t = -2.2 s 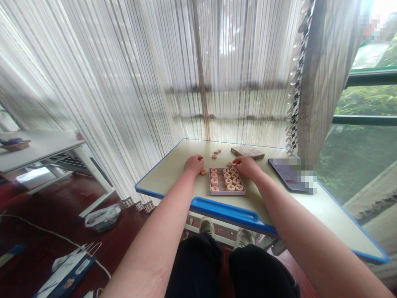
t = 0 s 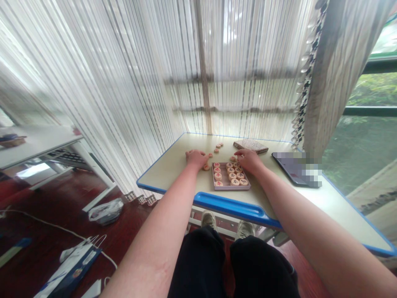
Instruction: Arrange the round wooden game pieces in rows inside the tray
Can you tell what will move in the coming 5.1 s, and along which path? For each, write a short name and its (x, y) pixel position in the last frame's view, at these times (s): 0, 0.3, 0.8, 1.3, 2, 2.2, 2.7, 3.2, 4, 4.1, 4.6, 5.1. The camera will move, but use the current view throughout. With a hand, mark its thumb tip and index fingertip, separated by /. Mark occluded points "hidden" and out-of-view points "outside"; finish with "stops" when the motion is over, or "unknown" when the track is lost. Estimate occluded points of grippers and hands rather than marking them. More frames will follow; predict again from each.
round wooden game piece: (204, 155) (204, 155) (205, 154) (220, 151) (223, 152) (223, 151) (239, 157) (239, 158) (239, 158) (239, 158) hidden hidden
round wooden game piece: (204, 162) (204, 162) (204, 162) (204, 162) (204, 162) (204, 162) (205, 159) (206, 156) (208, 157) (209, 157) (217, 151) (220, 153)
left hand: (207, 155)/(205, 155) (207, 156)/(204, 153) (208, 153)/(204, 153) (221, 153)/(219, 151) (222, 151)/(221, 152) (210, 144)/(212, 149) (206, 158)/(207, 156) (209, 162)/(209, 154) (213, 159)/(209, 157) (212, 159)/(210, 156) (219, 154)/(217, 150) (218, 152)/(218, 150)
right hand: (238, 155)/(234, 155) (237, 155)/(234, 154) (237, 154)/(233, 154) (224, 156)/(222, 148) (224, 156)/(221, 150) (228, 154)/(224, 149) (237, 155)/(238, 155) (241, 155)/(241, 153) (242, 155)/(240, 152) (242, 155)/(239, 152) (230, 156)/(227, 150) (225, 158)/(222, 155)

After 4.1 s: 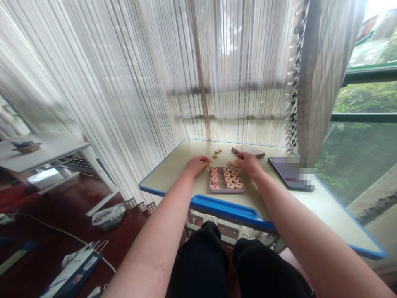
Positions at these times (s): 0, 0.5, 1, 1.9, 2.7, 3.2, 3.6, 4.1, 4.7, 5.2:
round wooden game piece: (208, 161) (214, 156) (217, 158) (214, 180) (214, 179) (214, 174) stops
round wooden game piece: (220, 151) (220, 151) (220, 151) (220, 151) (220, 151) (220, 151) (220, 149) (224, 153) (219, 164) (218, 169)
left hand: (210, 164)/(208, 161) (215, 159)/(214, 155) (214, 157)/(215, 155) (199, 157)/(199, 156) (199, 158)/(199, 157) (192, 157)/(194, 153) (193, 156)/(191, 149) (194, 155)/(192, 150) (195, 156)/(194, 151) (196, 155)/(195, 152)
right hand: (238, 159)/(236, 157) (225, 161)/(223, 155) (220, 163)/(218, 159) (217, 189)/(215, 183) (216, 179)/(213, 180) (221, 169)/(216, 169) (224, 153)/(220, 151) (223, 153)/(222, 152) (221, 167)/(217, 164) (221, 172)/(215, 169)

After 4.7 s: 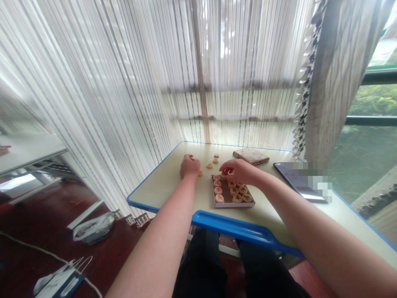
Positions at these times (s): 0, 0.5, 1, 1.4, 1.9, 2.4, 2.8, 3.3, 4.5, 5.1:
round wooden game piece: (200, 174) (200, 174) (200, 174) (200, 174) (203, 169) (205, 165) (202, 163) (204, 164) stops
left hand: (194, 161)/(193, 156) (195, 161)/(194, 157) (195, 160)/(194, 158) (196, 160)/(194, 158) (199, 165)/(203, 162) (201, 169)/(206, 164) (202, 165)/(202, 161) (205, 166)/(205, 161) (201, 166)/(202, 162) (196, 165)/(200, 162)
right hand: (225, 177)/(221, 172) (225, 181)/(218, 178) (225, 182)/(219, 176) (224, 182)/(223, 180) (224, 179)/(223, 176) (240, 170)/(237, 169) (242, 167)/(239, 164) (244, 167)/(241, 167) (223, 180)/(221, 177) (225, 161)/(218, 159)

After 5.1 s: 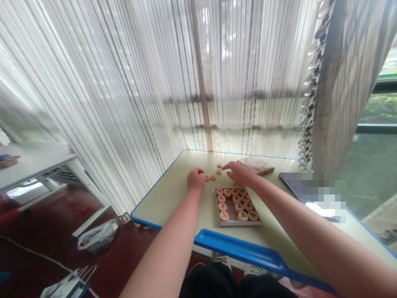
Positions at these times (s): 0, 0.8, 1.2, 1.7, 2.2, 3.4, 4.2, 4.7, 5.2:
round wooden game piece: (219, 172) (231, 175) (232, 174) (242, 175) (246, 183) (232, 196) (229, 201) stops
right hand: (228, 173)/(221, 170) (237, 175)/(230, 171) (232, 176)/(230, 173) (246, 179)/(239, 175) (252, 186)/(246, 183) (236, 201)/(232, 197) (232, 210)/(231, 207) (230, 203)/(230, 201) (229, 203)/(230, 202)

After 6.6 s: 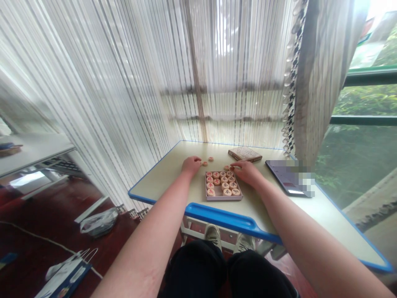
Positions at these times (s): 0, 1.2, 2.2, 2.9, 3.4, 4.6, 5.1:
round wooden game piece: (232, 167) (232, 167) (223, 170) (217, 178) stops
round wooden game piece: hidden hidden hidden hidden (201, 164) (217, 167) (218, 190)
left hand: (199, 162)/(202, 161) (199, 162)/(201, 161) (199, 162)/(201, 161) (199, 163)/(201, 161) (201, 162)/(198, 164) (207, 155)/(208, 156) (197, 157)/(197, 154)
right hand: (234, 168)/(231, 165) (234, 167)/(231, 166) (224, 172)/(223, 168) (216, 181)/(216, 179) (220, 173)/(219, 170) (221, 172)/(219, 166) (223, 193)/(219, 188)

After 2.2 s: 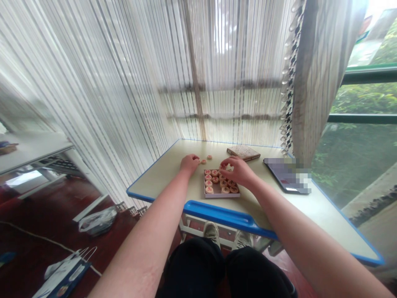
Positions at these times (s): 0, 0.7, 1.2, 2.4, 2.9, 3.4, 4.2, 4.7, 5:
round wooden game piece: (221, 168) (215, 176) stops
round wooden game piece: hidden hidden (199, 163) (215, 165) (216, 188) stops
round wooden game piece: (203, 161) (203, 161) (203, 161) (203, 161) (203, 161) (203, 161) (203, 163) (208, 160) (216, 161)
left hand: (197, 161)/(199, 160) (197, 161)/(200, 160) (200, 161)/(196, 162) (206, 154)/(206, 154) (195, 156)/(195, 153) (199, 159)/(199, 155) (204, 164)/(204, 162) (210, 161)/(208, 156) (214, 164)/(215, 159)
right hand: (222, 170)/(222, 166) (214, 179)/(214, 177) (218, 171)/(217, 168) (219, 170)/(218, 164) (221, 190)/(218, 186) (220, 192)/(217, 189) (219, 187)/(215, 185) (221, 173)/(217, 169) (219, 170)/(216, 161)

